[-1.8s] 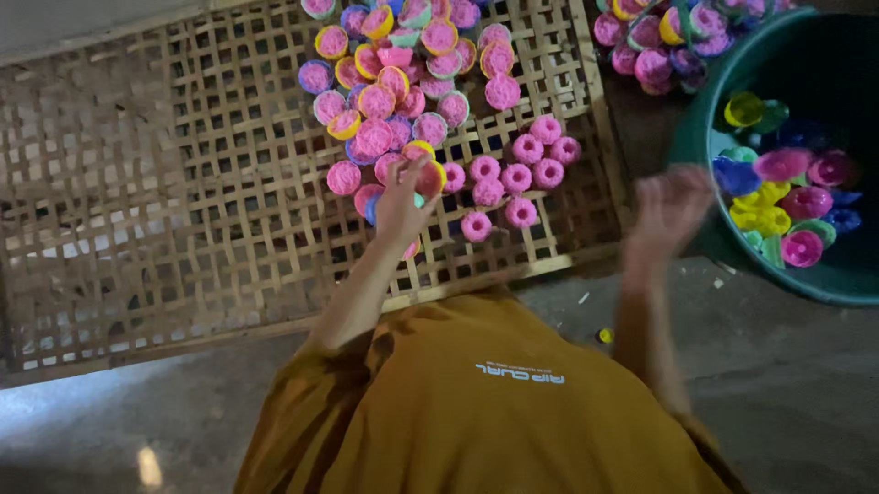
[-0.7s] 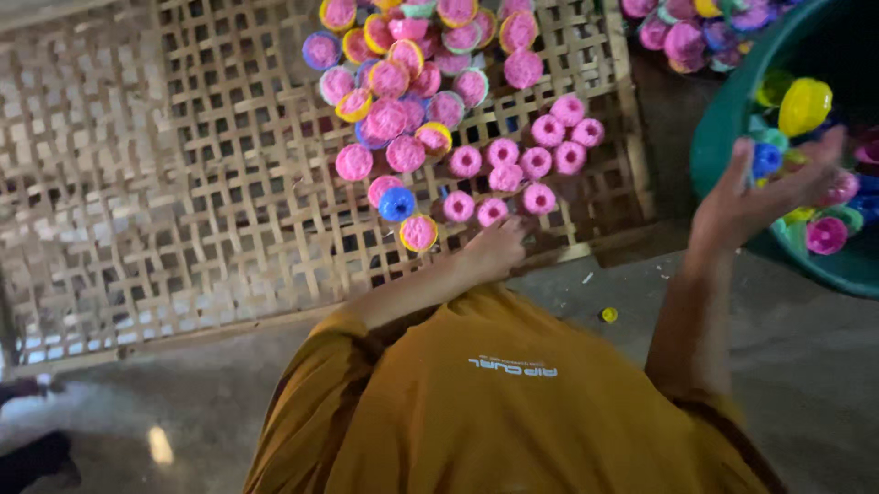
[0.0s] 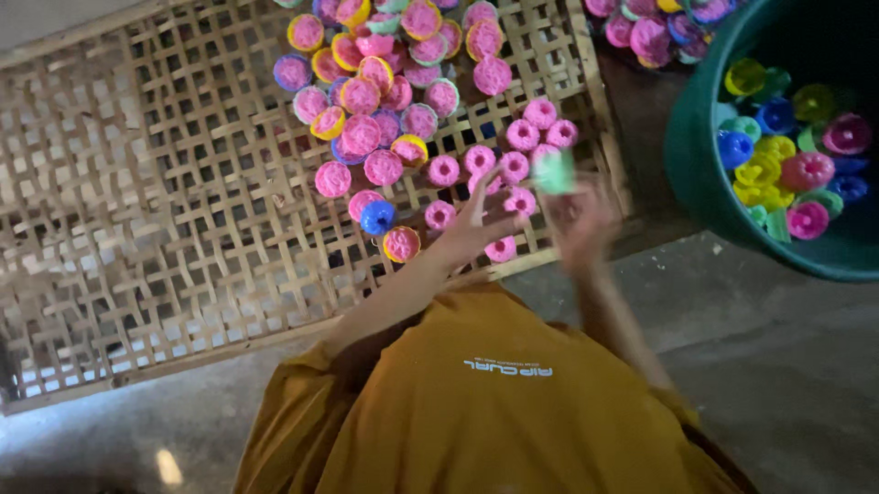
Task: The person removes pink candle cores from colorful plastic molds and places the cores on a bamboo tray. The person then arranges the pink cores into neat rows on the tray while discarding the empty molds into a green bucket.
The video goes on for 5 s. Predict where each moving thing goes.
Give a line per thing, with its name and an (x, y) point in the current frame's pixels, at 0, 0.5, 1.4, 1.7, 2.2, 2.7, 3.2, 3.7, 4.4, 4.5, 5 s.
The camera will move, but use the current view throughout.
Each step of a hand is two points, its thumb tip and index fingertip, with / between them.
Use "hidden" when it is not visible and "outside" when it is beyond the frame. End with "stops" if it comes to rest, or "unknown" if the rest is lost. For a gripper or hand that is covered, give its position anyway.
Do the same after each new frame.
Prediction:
yellow plastic mold: (409, 150) (409, 150) (510, 109) (763, 111) hidden hidden hidden hidden hidden hidden hidden
blue plastic mold: (378, 217) (378, 217) (378, 217) (378, 217) (378, 217) (376, 217) (374, 217) (442, 195) (444, 169) (456, 155) hidden
pink plastic mold: (383, 167) (382, 165) (407, 180) (399, 180) (414, 182) (402, 183) (599, 83) hidden hidden hidden hidden
pink plastic mold: (363, 206) (363, 206) (363, 206) (363, 206) (363, 206) (363, 206) (351, 207) (419, 200) (393, 204) (382, 198) (372, 179)
left hand: (521, 221)/(497, 168) (385, 194)/(374, 150) (407, 193)/(401, 165) (400, 191)/(391, 162) (408, 197)/(404, 167) (384, 199)/(383, 182) (366, 233)/(352, 203) (422, 222)/(412, 173) (368, 207)/(375, 188) (370, 202)/(363, 182) (365, 182)/(361, 166)
right hand: (558, 196)/(572, 193) (438, 167)/(437, 135) (511, 132)/(532, 117) (730, 117)/(754, 114) (481, 192)/(480, 170) (408, 204)/(413, 176) (563, 114)/(601, 89) (432, 226)/(435, 191) (452, 182)/(448, 161) (462, 168)/(461, 148) (774, 110)/(794, 106)

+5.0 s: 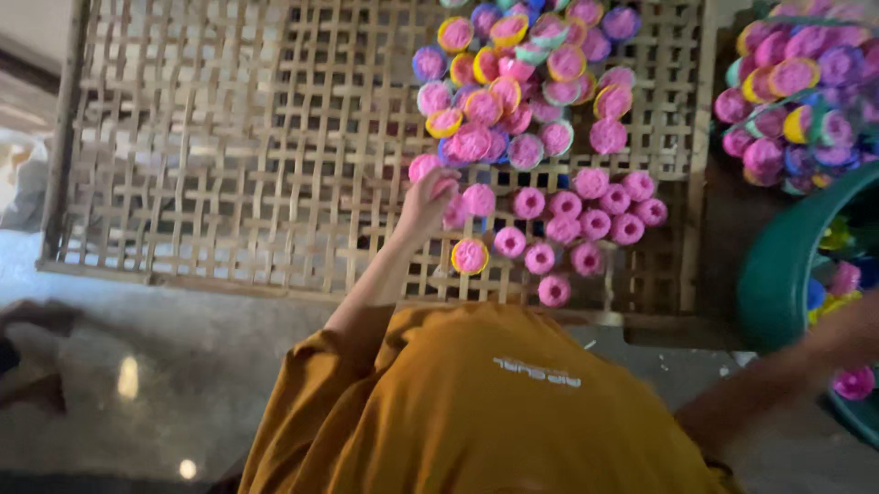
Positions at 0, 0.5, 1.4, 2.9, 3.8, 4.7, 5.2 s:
pink plastic mold: (448, 188) (503, 208) (454, 201) hidden hidden hidden hidden
blue plastic mold: hidden hidden hidden hidden (464, 151) (663, 142) outside
pink plastic mold: hidden hidden hidden hidden (437, 141) (532, 182) (601, 189)
left hand: (456, 192)/(458, 176) (503, 201)/(511, 192) (460, 214)/(457, 180) (479, 173)/(473, 120) (457, 147)/(436, 126) (551, 190)/(522, 168) (627, 209)/(614, 156)
right hand: (866, 269)/outside (570, 258)/(561, 239) (481, 277)/(467, 247) (613, 187)/(616, 172) (597, 171)/(636, 163) (635, 175)/(656, 158) (860, 204)/outside

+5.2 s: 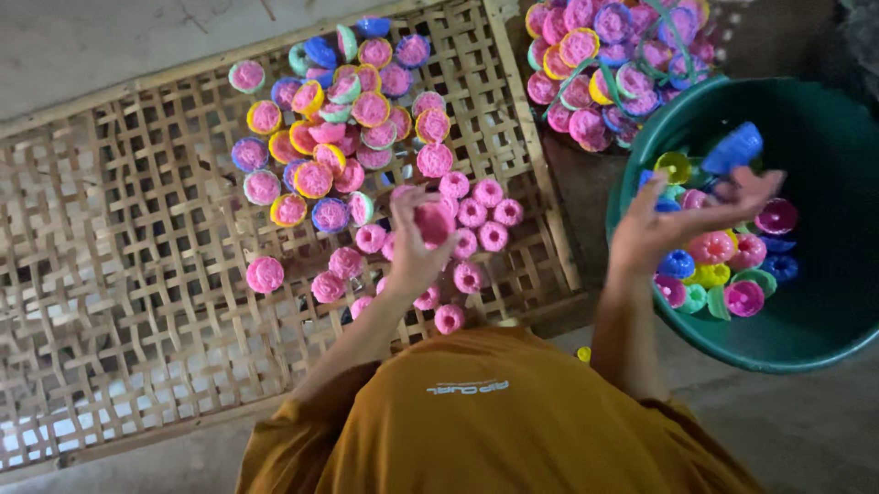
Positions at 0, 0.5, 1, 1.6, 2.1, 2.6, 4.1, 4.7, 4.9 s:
pink plastic mold: (433, 222) (481, 152) (735, 171) (717, 216) (717, 216) hidden hidden hidden hidden
pink plastic mold: (435, 159) (435, 159) (435, 159) (394, 202) (370, 222) (698, 211) hidden hidden hidden
yellow plastic mold: (288, 210) (288, 210) (288, 210) (288, 210) (288, 210) (288, 210) (149, 336) (58, 311) (66, 297)
mint green plastic mold: (361, 209) (361, 209) (361, 209) (361, 209) (361, 209) (361, 209) (138, 329) (91, 309) (61, 304)
left hand: (458, 236)/(422, 194) (425, 201)/(384, 152) (433, 170)/(411, 141) (409, 217)/(383, 178) (345, 254)/(324, 233) (367, 250)/(352, 228) (109, 337)/(110, 318) (81, 318)/(61, 295) (46, 329)/(16, 310)
right hand: (633, 171)/(695, 170) (466, 185)/(481, 166) (660, 192)/(738, 196) (420, 204)/(415, 205) (390, 241)/(400, 211) (465, 166)/(497, 113) (162, 324)/(166, 321) (80, 324)/(71, 294) (87, 311)/(91, 280)

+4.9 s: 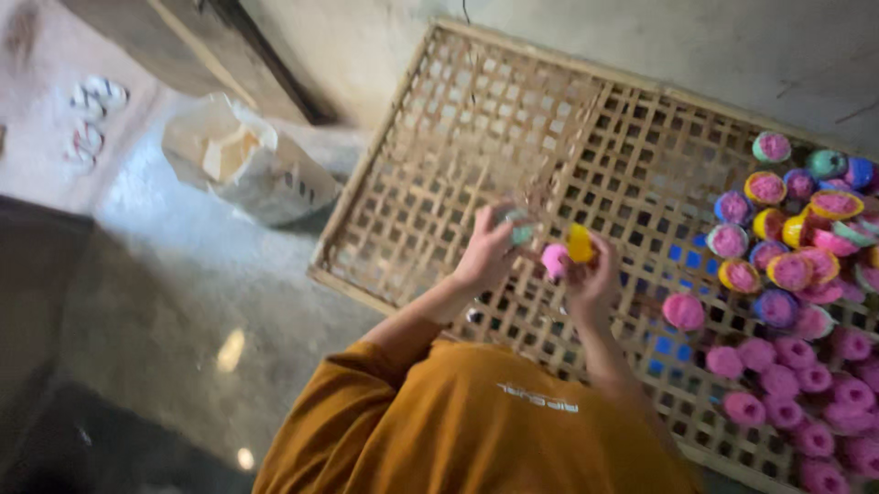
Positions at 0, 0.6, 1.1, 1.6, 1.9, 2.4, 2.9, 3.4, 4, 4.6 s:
pink plastic mold: (683, 312) (683, 312) (683, 312) (683, 312) (683, 312) (685, 323) (587, 268) (582, 289) (539, 274) (593, 332)
yellow plastic mold: (580, 243) (550, 299) (591, 345) (588, 337) stops
mint green plastic mold: (518, 228) (539, 288) hidden hidden hidden hidden hidden hidden hidden hidden
yellow plastic mold: (739, 276) (739, 276) (736, 284) (566, 226) (618, 256) (579, 376) stops
left hand: (515, 244)/(521, 219) (551, 293)/(556, 282) (585, 348)/(593, 320) (531, 313)/(536, 308) (539, 296)/(546, 283) (576, 341)/(580, 311) (541, 314)/(542, 295) (531, 307)/(537, 288) (515, 287)/(522, 262) (535, 337)/(548, 318)
right hand: (566, 257)/(589, 239) (582, 301)/(585, 282) (749, 285)/(752, 289) (582, 238)/(598, 213) (617, 259)/(613, 246) (695, 320)/(698, 318) (601, 271)/(609, 264) (596, 279)/(590, 278) (536, 277)/(541, 268) (595, 319)/(592, 305)

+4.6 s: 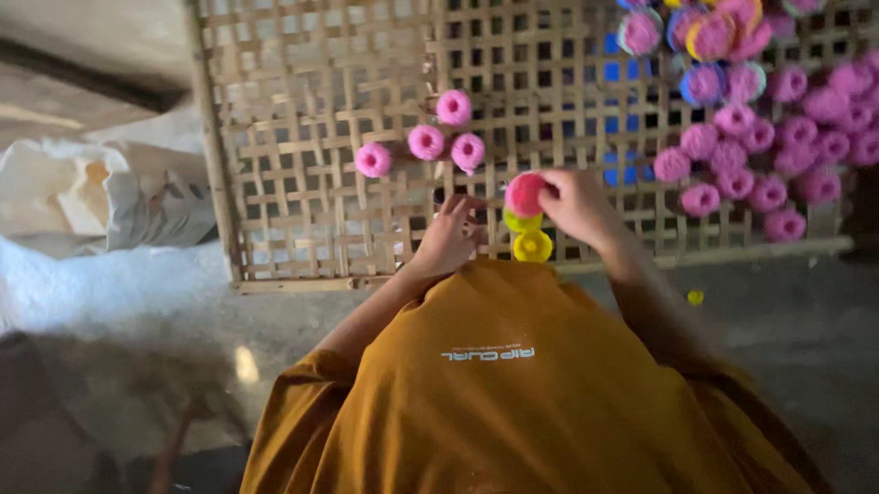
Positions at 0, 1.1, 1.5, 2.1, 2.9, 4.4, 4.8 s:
pink plastic mold: (526, 195) outside hidden hidden hidden hidden hidden
yellow plastic mold: (521, 218) outside hidden hidden hidden hidden hidden
yellow plastic mold: hidden hidden hidden hidden hidden (367, 176) (383, 43)
left hand: (475, 228)/(478, 202) (658, 203)/(662, 190) (616, 146)/(614, 141) (515, 140)/(509, 131) (491, 138)/(481, 116) (350, 161)/(368, 150) (333, 141)/(346, 128)
right hand: (522, 181)/(513, 168) outside outside outside (495, 163)/(493, 103) (406, 192)/(404, 172) (379, 106)/(392, 81)

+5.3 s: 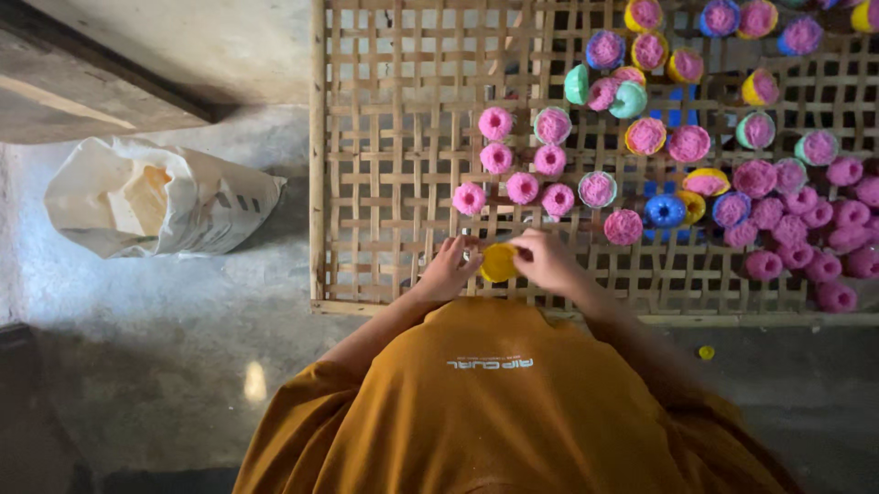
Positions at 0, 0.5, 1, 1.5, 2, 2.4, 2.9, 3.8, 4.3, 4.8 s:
mint green plastic mold: (552, 126) (541, 130) (534, 131) (531, 133) (553, 93) (536, 188) (507, 265) hidden hidden hidden
mint green plastic mold: (596, 189) (596, 189) (596, 189) (596, 189) (596, 189) (596, 189) (590, 192) (510, 256) (500, 246) hidden
mint green plastic mold: (577, 85) (577, 85) (577, 85) (577, 85) (577, 85) (577, 85) (577, 85) (577, 85) (568, 83) (496, 241)
left hand: (482, 261)/(479, 240) (475, 262)/(473, 237) (464, 254)/(461, 233) (465, 253)/(463, 232) (470, 253)/(468, 232) (495, 286)/(505, 240) (501, 289)/(506, 238) (506, 290)/(503, 227) (500, 270)/(504, 222) (507, 264)/(489, 210)
right hand: (514, 232)/(509, 222) (557, 121)/(556, 123) (540, 117)/(545, 120) (533, 125)/(544, 123) (520, 124)/(552, 78) (540, 187)/(540, 178) (598, 185)/(604, 180) (532, 235)/(532, 217) (556, 109)/(567, 97) (570, 160)/(576, 146)

